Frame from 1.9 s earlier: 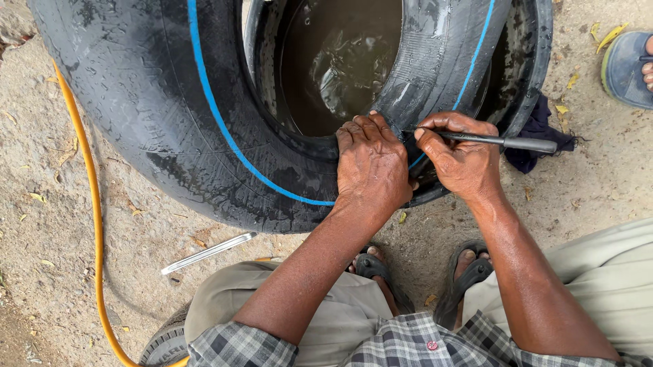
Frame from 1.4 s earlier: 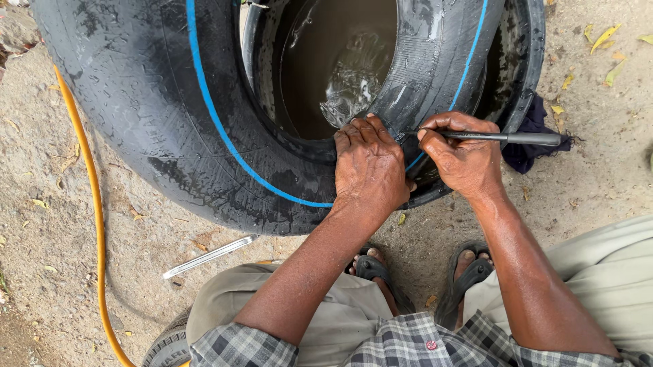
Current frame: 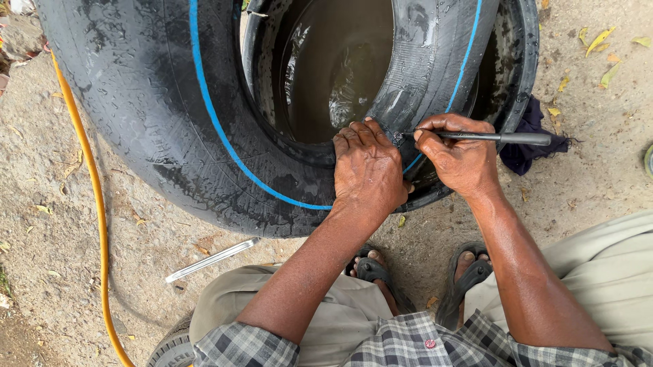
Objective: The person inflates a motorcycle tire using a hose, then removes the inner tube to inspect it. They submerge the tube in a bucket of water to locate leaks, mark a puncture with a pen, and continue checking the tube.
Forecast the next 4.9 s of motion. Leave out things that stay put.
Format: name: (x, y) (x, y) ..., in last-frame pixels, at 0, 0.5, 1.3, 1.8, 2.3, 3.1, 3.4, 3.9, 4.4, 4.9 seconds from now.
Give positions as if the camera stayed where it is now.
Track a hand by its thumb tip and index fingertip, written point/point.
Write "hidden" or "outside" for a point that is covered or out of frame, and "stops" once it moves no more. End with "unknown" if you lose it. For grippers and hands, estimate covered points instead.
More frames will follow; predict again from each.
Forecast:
black inner tube with blue stripe: (265, 96) (263, 96) (310, 82) (297, 71) (284, 89) (307, 79) (290, 71) (300, 62) (295, 65) (261, 91)
black pen-like tool: (480, 137) (481, 138) (563, 140) outside stops
left hand: (403, 191)/(365, 122) (407, 192)/(367, 122) (413, 199)/(362, 122) (378, 223)/(345, 130) (378, 218)/(344, 142) (378, 194)/(362, 159) (367, 220)/(347, 148) (361, 217)/(351, 152) (364, 209)/(350, 115) (403, 188)/(352, 106)
right hand: (421, 136)/(421, 133) (416, 141)/(416, 135) (559, 112)/(582, 110) (450, 128)/(452, 113) (418, 150)/(404, 119) (389, 111)/(385, 78) (404, 95)/(394, 61) (405, 43)/outside (411, 58)/(483, 11) (458, 97)/(450, 98)

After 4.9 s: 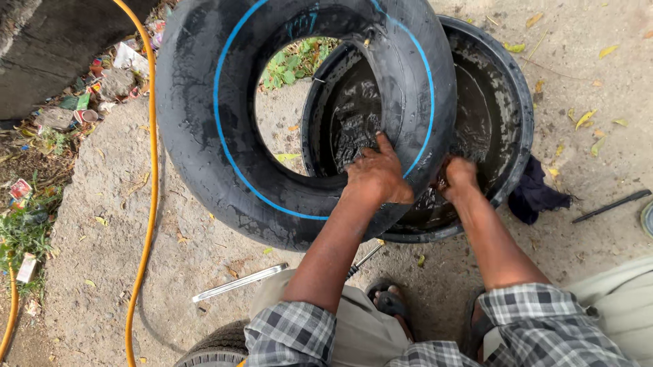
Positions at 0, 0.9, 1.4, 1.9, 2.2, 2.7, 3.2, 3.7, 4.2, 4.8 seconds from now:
black inner tube with blue stripe: (306, 110) (336, 90) (341, 82) (333, 96) (332, 97) (331, 94) (328, 92) (341, 91) (341, 96) (357, 92)
left hand: (408, 206)/(374, 134) (394, 189)/(377, 138) (391, 186)/(375, 141) (389, 215)/(375, 138) (391, 218)/(390, 134) (385, 217)/(389, 137) (416, 203)/(395, 124) (392, 207)/(393, 130) (392, 188)/(374, 143) (390, 166)/(379, 141)
right hand: (465, 147)/(459, 148) (397, 130)/(393, 109) (378, 110)/(391, 85) (415, 165)/(423, 141) (435, 67)/(461, 31) (427, 61)/(454, 20) (441, 145)/(440, 143) (482, 125)/(468, 126) (401, 146)/(402, 132) (412, 124)/(389, 104)

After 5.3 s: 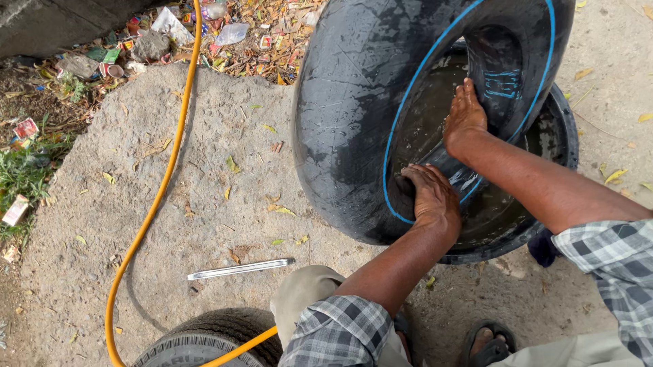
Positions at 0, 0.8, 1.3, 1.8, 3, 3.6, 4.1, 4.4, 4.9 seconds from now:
black inner tube with blue stripe: (423, 102) (412, 98) (364, 90) (377, 101) (374, 140) (301, 128) (327, 113) (412, 188) (477, 205)
left hand: (429, 202)/(427, 166) (425, 231)/(432, 157) (449, 226)/(430, 147) (451, 233)/(428, 149) (498, 193)/(395, 105) (209, 238)/(256, 170) (279, 242)/(284, 181) (272, 366)/(312, 205) (293, 295)/(335, 170)
right hand: (467, 155)/(446, 125) (513, 134)/(558, 110) (520, 95)/(493, 99) (463, 160)/(523, 137) (514, 220)/(588, 151) outside/(328, 334) outside/(550, 200) unknown

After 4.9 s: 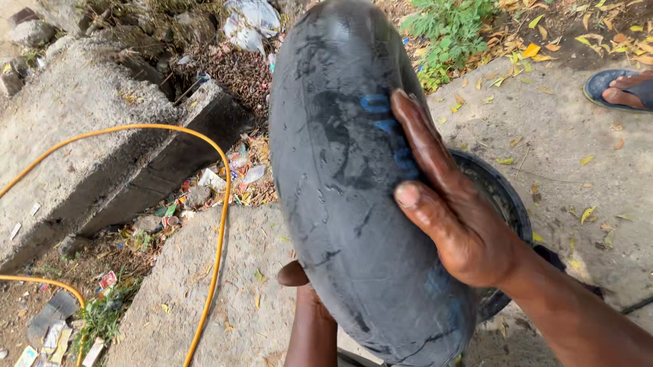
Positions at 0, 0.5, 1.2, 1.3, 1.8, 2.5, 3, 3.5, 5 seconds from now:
black inner tube with blue stripe: (372, 183) (413, 183) (357, 174) (368, 180) (344, 160) (374, 153) (384, 182) (399, 210) (356, 177)
left hand: (311, 264)/(339, 205) (384, 265)/(358, 171) (311, 236)/(331, 162) (308, 215)/(334, 161) (337, 187)/(314, 147) (420, 257)/(322, 141) (371, 259)/(368, 188) (369, 263)/(362, 191) (397, 195)/(354, 149)
right hand: (408, 172)/(403, 93) (381, 202)/(373, 118) (354, 214)/(331, 150) (361, 229)/(339, 173) (390, 249)/(361, 190) (419, 211)/(416, 142) (411, 240)/(408, 120) (409, 196)/(401, 106) (469, 190)/(467, 183)

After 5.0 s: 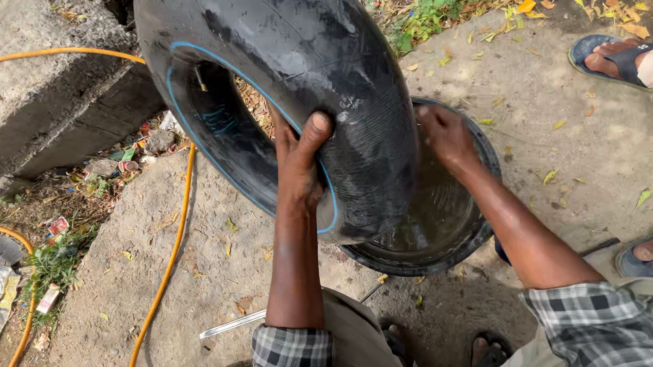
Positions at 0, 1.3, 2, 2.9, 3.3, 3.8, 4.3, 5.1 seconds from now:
black inner tube with blue stripe: (286, 107) (280, 104) (312, 108) (318, 82) (312, 90) (307, 129) (342, 131) (299, 93)
left hand: (330, 122)/(286, 76) (339, 115)/(276, 71) (320, 119)/(294, 42) (269, 142)/(307, 90) (266, 148)/(299, 101) (281, 173)/(312, 129) (254, 183)/(284, 152) (294, 198)/(282, 130)
right hand: (420, 124)/(419, 118) (291, 43)/outside outside (328, 239)/(296, 195) (234, 115)/outside (322, 182)/outside (314, 246)/(313, 158) (319, 79)/outside

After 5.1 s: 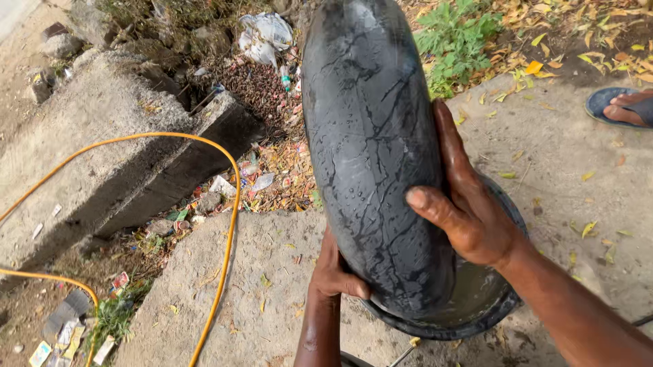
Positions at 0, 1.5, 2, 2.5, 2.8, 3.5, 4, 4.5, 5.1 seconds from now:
black inner tube with blue stripe: (380, 158) (397, 190) (359, 192) (362, 193) (352, 207) (362, 223) (369, 198) (395, 220) (378, 218)
left hand: (360, 247)/(351, 186) (329, 247)/(363, 196) (306, 243)/(325, 201) (294, 265)/(315, 221) (287, 270)/(307, 234) (315, 297)/(320, 253) (325, 304)/(328, 240) (285, 270)/(309, 233) (337, 290)/(313, 234)
right hand: (411, 153)/(434, 72) (390, 323)/(391, 272) (355, 314)/(375, 218) (364, 278)/(384, 173) (353, 305)/(376, 215) (349, 102)/(352, 98) (381, 144)/(347, 149) (344, 289)/(380, 197) (331, 155)/(358, 100)

